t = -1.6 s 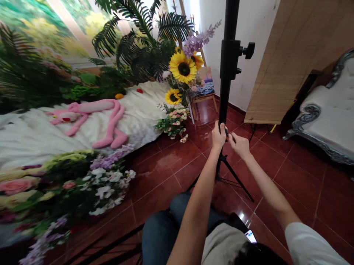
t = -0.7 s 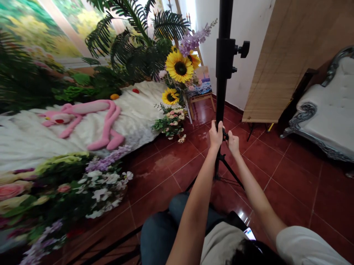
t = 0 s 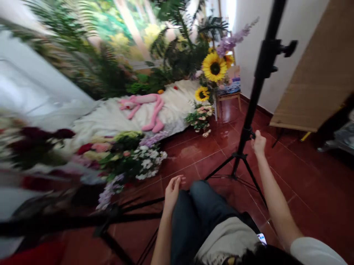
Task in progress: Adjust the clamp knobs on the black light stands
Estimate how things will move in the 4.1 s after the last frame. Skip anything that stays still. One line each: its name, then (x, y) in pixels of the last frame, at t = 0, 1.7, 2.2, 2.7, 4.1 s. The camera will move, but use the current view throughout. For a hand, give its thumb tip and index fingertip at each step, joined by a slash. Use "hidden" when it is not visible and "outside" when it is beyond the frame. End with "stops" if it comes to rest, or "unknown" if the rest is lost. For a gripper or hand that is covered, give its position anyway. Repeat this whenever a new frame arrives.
black light stand with dangling power cord: (61, 223) outside outside outside outside
left hand: (181, 177)/(183, 176) outside outside outside outside

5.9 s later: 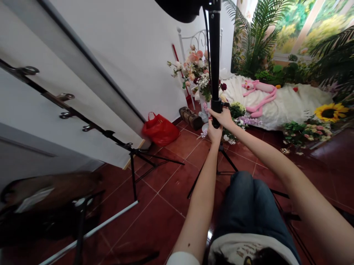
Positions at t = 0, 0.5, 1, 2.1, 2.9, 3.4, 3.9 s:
right hand: (208, 107)/(213, 110) (221, 124)/(219, 117) (222, 114)/(218, 112) (216, 115)/(221, 121) (226, 115)/(215, 122) (220, 113)/(225, 122) (221, 117)/(227, 126)

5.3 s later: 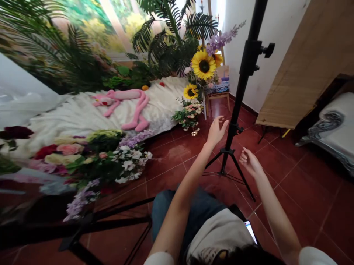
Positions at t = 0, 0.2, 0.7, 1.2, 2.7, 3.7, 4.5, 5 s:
black light stand with red-trimmed lamp: (237, 109) (238, 102) (238, 99) (239, 98) (238, 99) (236, 105) (235, 111) (237, 110)
left hand: (227, 121)/(225, 117) (240, 108)/(240, 113) (238, 109)/(238, 118) (239, 109)/(239, 116) (239, 110)/(239, 116) (241, 116)/(237, 115) stops
right hand: (243, 147)/(243, 152) (245, 135)/(241, 136) (242, 127)/(245, 128) (239, 127)/(242, 128) unknown

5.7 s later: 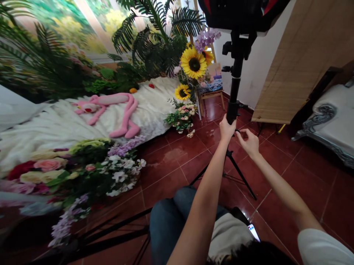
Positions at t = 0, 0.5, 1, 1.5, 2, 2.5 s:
right hand: (237, 133)/(239, 134) (237, 130)/(236, 136) (237, 125)/(238, 137) (236, 130)/(240, 137) (235, 130)/(238, 136) (238, 125)/(238, 140)

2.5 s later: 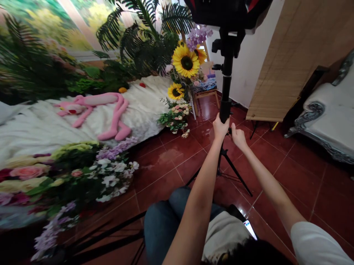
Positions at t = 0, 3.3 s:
left hand: (230, 116)/(226, 115) outside
right hand: (231, 124)/(232, 139) outside

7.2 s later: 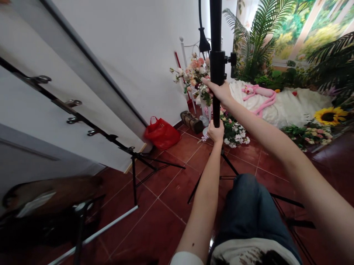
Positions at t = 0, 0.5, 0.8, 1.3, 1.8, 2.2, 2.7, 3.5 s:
right hand: (199, 74)/(207, 86) (201, 70)/(206, 81) (222, 100)/(216, 102) (225, 123)/(220, 123) (223, 119)/(219, 125) (220, 118)/(222, 128) (217, 119)/(220, 126) (222, 122)/(219, 123)

